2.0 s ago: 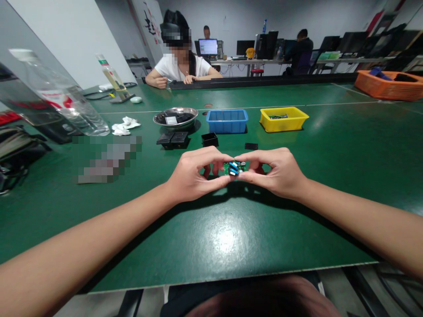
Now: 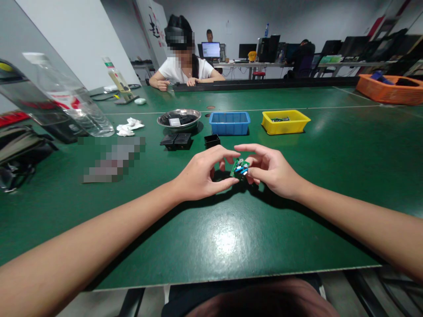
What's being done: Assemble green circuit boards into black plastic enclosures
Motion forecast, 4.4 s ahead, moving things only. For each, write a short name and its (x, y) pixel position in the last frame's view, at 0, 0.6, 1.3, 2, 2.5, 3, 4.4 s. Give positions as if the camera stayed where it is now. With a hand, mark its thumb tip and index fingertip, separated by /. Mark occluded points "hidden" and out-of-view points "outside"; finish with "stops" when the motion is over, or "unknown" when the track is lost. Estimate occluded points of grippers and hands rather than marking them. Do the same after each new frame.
left hand: (237, 180)/(240, 159) (239, 180)/(229, 159) (242, 188)/(234, 160) (237, 181)/(238, 161) stops
right hand: (244, 174)/(233, 150) (237, 181)/(235, 156) (239, 185)/(237, 160) (239, 185)/(238, 162) (239, 184)/(237, 161) (239, 183)/(238, 161) (237, 183)/(234, 161)

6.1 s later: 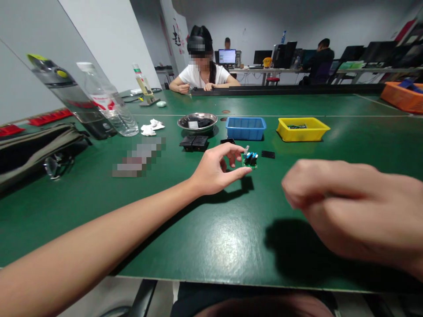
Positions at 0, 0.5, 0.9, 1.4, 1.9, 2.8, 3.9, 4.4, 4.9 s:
green circuit board with blue capacitors: (250, 159) (255, 163) (259, 167) (259, 167) (260, 168) (261, 169) (254, 168) (255, 157) (252, 151)
left hand: (252, 172)/(246, 156) (254, 175)/(251, 156) (256, 179)/(253, 159) (255, 180)/(254, 158) (256, 180)/(254, 162) (254, 181)/(254, 163) (246, 175)/(243, 176) (244, 174)/(248, 161) (244, 168)/(244, 157)
right hand: (278, 187)/(282, 203) (255, 176)/(254, 154) (253, 181)/(253, 158) (254, 179)/(253, 159) (255, 180)/(252, 160) (257, 178)/(252, 162) (257, 174)/(257, 173) (254, 172)/(249, 166) (252, 170)/(248, 161)

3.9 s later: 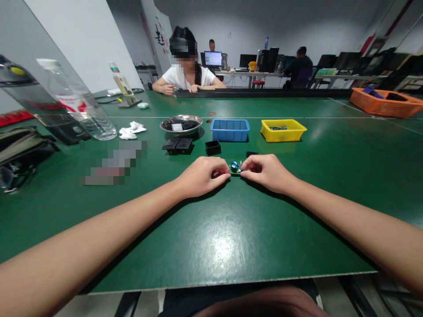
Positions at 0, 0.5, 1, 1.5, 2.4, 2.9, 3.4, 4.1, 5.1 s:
green circuit board with blue capacitors: (235, 169) (237, 158) (235, 152) stops
flat black plastic enclosure lid: (252, 154) (252, 154) (252, 154) (253, 155) (245, 169) (236, 178) (236, 175) (236, 172) (237, 169)
left hand: (230, 176)/(227, 178) (229, 175)/(232, 163) (229, 170)/(229, 159) (225, 173)/(227, 166) (230, 178)/(230, 165) (234, 187)/(231, 175) (234, 184)/(230, 175) (235, 182)/(229, 174) (231, 170)/(230, 170)
right hand: (241, 174)/(242, 174) (239, 173)/(234, 167) (237, 171)/(234, 162) (253, 158)/(253, 152) (245, 175)/(246, 171) (238, 184)/(235, 169) (240, 184)/(237, 172) (240, 180)/(239, 170) (241, 172)/(242, 176)

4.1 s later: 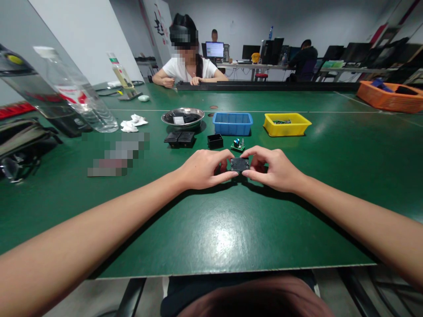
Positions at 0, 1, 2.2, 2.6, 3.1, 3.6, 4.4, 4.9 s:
left hand: (237, 175)/(231, 168) (234, 163)/(232, 164) (232, 159)/(235, 155) (231, 160)/(235, 153) (231, 160)/(232, 156) (230, 157)/(234, 152) (236, 168)/(235, 154) (237, 170)/(237, 157)
right hand: (243, 173)/(242, 163) (243, 166)/(245, 169) (247, 159)/(252, 173) (247, 159)/(251, 172) (246, 160)/(250, 173) (245, 163)/(251, 176) (247, 163)/(253, 174) (250, 164)/(253, 176)

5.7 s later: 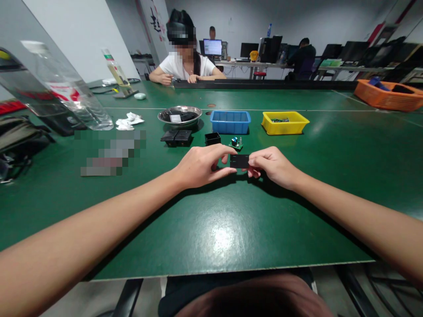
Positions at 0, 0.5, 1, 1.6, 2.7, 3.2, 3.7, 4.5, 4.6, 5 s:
left hand: (235, 170)/(234, 158) (235, 171)/(234, 158) (236, 170)/(234, 157) (236, 171)/(234, 157) (235, 170)/(234, 157) (234, 171)/(233, 158) (237, 159)/(228, 166) stops
right hand: (250, 163)/(251, 176) (251, 164)/(251, 176) (249, 163)/(249, 174) (246, 160)/(252, 174) (247, 163)/(250, 169) (243, 162)/(249, 169) (243, 160)/(250, 167) (248, 157)/(249, 160) stops

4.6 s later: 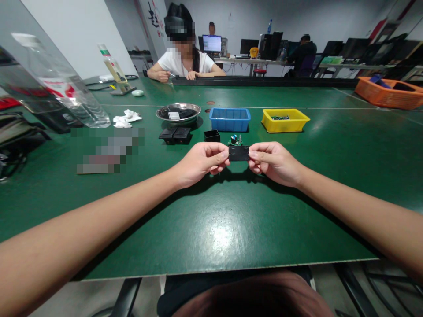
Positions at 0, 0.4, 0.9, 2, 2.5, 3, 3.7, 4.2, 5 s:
left hand: (237, 156)/(226, 162) (237, 157)/(228, 161) (236, 166)/(226, 166) (235, 166)/(227, 167) (234, 164)/(227, 165) (235, 166)/(228, 166) (236, 162)/(228, 163) (235, 159)/(228, 160) (239, 157)/(226, 163)
right hand: (247, 154)/(249, 158) (247, 154)/(249, 159) (247, 164)/(248, 164) (248, 163)/(248, 166) (249, 163)/(250, 165) (249, 163)/(250, 165) (249, 159)/(250, 162) (247, 158)/(250, 160) (241, 161)/(246, 163)

